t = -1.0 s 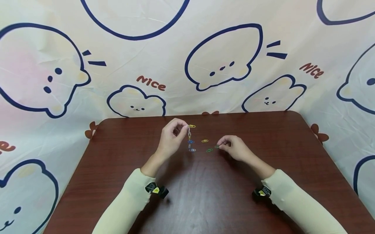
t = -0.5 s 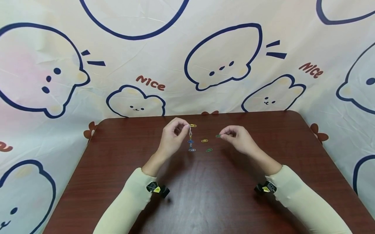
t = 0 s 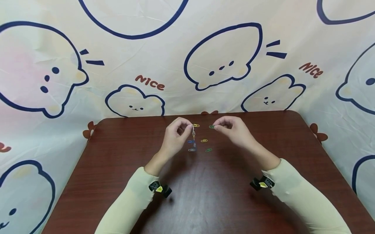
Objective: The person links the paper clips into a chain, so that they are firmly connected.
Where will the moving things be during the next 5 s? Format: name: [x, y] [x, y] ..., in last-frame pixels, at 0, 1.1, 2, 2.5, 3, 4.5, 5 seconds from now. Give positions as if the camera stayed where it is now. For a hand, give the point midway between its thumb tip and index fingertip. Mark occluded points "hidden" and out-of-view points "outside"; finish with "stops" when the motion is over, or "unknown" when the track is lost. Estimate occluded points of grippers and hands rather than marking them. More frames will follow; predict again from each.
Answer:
multicolored paper clip chain: [194, 135] [197, 135] [198, 134] [203, 135] [200, 138] [190, 140] [187, 142]
green paper clip: [212, 126] [200, 124] [204, 123] [205, 123] [202, 125] [192, 127] [188, 129]
left hand: [188, 126] [192, 126] [191, 127] [194, 130] [196, 126] [184, 128] [180, 130]
right hand: [210, 127] [199, 124] [203, 123] [203, 123] [202, 124] [211, 132] [213, 141]

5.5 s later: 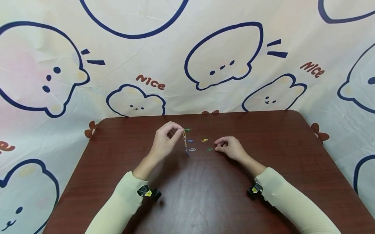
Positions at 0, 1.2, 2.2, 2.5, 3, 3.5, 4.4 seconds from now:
green paper clip: [210, 150] [209, 149] [207, 146] [209, 143] [209, 138] [205, 131] [194, 127]
right hand: [211, 147] [205, 150] [204, 146] [207, 143] [208, 138] [204, 131] [192, 127]

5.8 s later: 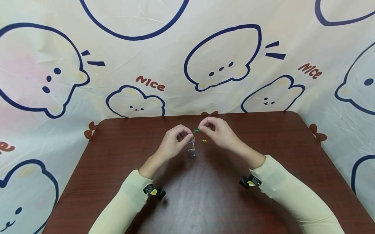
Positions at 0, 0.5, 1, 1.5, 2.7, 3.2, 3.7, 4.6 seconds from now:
multicolored paper clip chain: [193, 143] [197, 143] [195, 143] [190, 144] [177, 146] stops
green paper clip: [194, 133] [196, 133] [194, 133] [190, 133] [176, 135] stops
green paper clip: [197, 129] [196, 130] [194, 129] [191, 131] [178, 133] stops
left hand: [189, 136] [189, 133] [188, 131] [183, 131] [169, 134] stops
right hand: [196, 129] [195, 129] [192, 129] [197, 129] [204, 138] stops

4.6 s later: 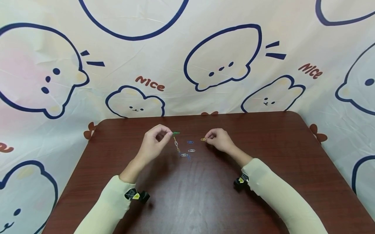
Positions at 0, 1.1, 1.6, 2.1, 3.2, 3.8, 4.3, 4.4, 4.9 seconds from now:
multicolored paper clip chain: [176, 146] [181, 145] [182, 144] [182, 143] [184, 146] stops
green paper clip: [175, 135] [179, 133] [181, 135] [181, 134] [182, 136] [187, 139] [185, 139] stops
green paper clip: [176, 133] [181, 132] [181, 133] [182, 132] [183, 134] [186, 136] [185, 136] stops
yellow paper clip: [203, 139] [192, 132] [184, 131] [185, 131] [187, 131] [187, 133] [185, 133] [185, 132] [181, 132]
left hand: [168, 133] [173, 132] [175, 132] [175, 133] [176, 136] [178, 134] [178, 134] [178, 134] [172, 133]
right hand: [202, 140] [191, 134] [183, 132] [183, 132] [186, 131] [185, 133] [182, 133] [182, 133] [185, 131]

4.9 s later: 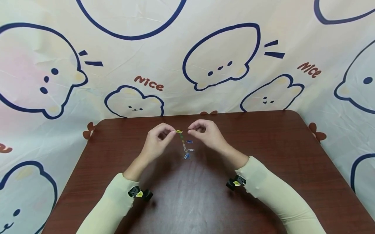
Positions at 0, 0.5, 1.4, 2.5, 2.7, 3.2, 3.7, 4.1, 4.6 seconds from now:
multicolored paper clip chain: [184, 145] [180, 146] [176, 147] [177, 146] stops
green paper clip: [182, 138] [179, 139] [173, 138] [175, 137] stops
green paper clip: [181, 135] [177, 135] [171, 135] [174, 134] stops
yellow paper clip: [179, 131] [176, 131] [169, 131] [172, 130] stops
white paper clip: [191, 150] [191, 150] [191, 150] [190, 150] [190, 150] [191, 149] [193, 142] [196, 136] [192, 130]
left hand: [171, 132] [168, 133] [162, 132] [165, 131] stops
right hand: [184, 131] [190, 135] [191, 147] [188, 150] [188, 150] [190, 149] [192, 143] [195, 136] [191, 130]

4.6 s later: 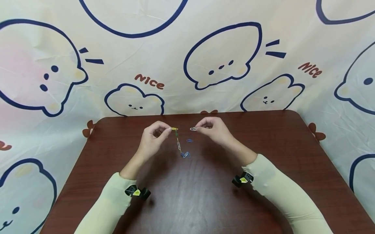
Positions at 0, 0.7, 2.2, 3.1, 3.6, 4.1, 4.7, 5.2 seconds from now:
multicolored paper clip chain: [179, 144] [181, 143] [183, 143] [180, 142] [176, 144] [170, 144] stops
green paper clip: [177, 136] [179, 135] [182, 139] [179, 137] [173, 137] [166, 137] stops
green paper clip: [176, 133] [179, 132] [181, 136] [178, 134] [172, 134] [164, 134] stops
yellow paper clip: [175, 129] [177, 129] [181, 131] [177, 130] [170, 129] [162, 129] stops
white paper clip: [193, 129] [178, 127] [182, 126] [178, 125] [172, 125] [164, 125] stops
left hand: [167, 130] [169, 129] [171, 130] [171, 127] [164, 127] [155, 127] stops
right hand: [192, 129] [177, 127] [180, 126] [177, 125] [184, 125] [189, 133] [191, 138] [188, 140]

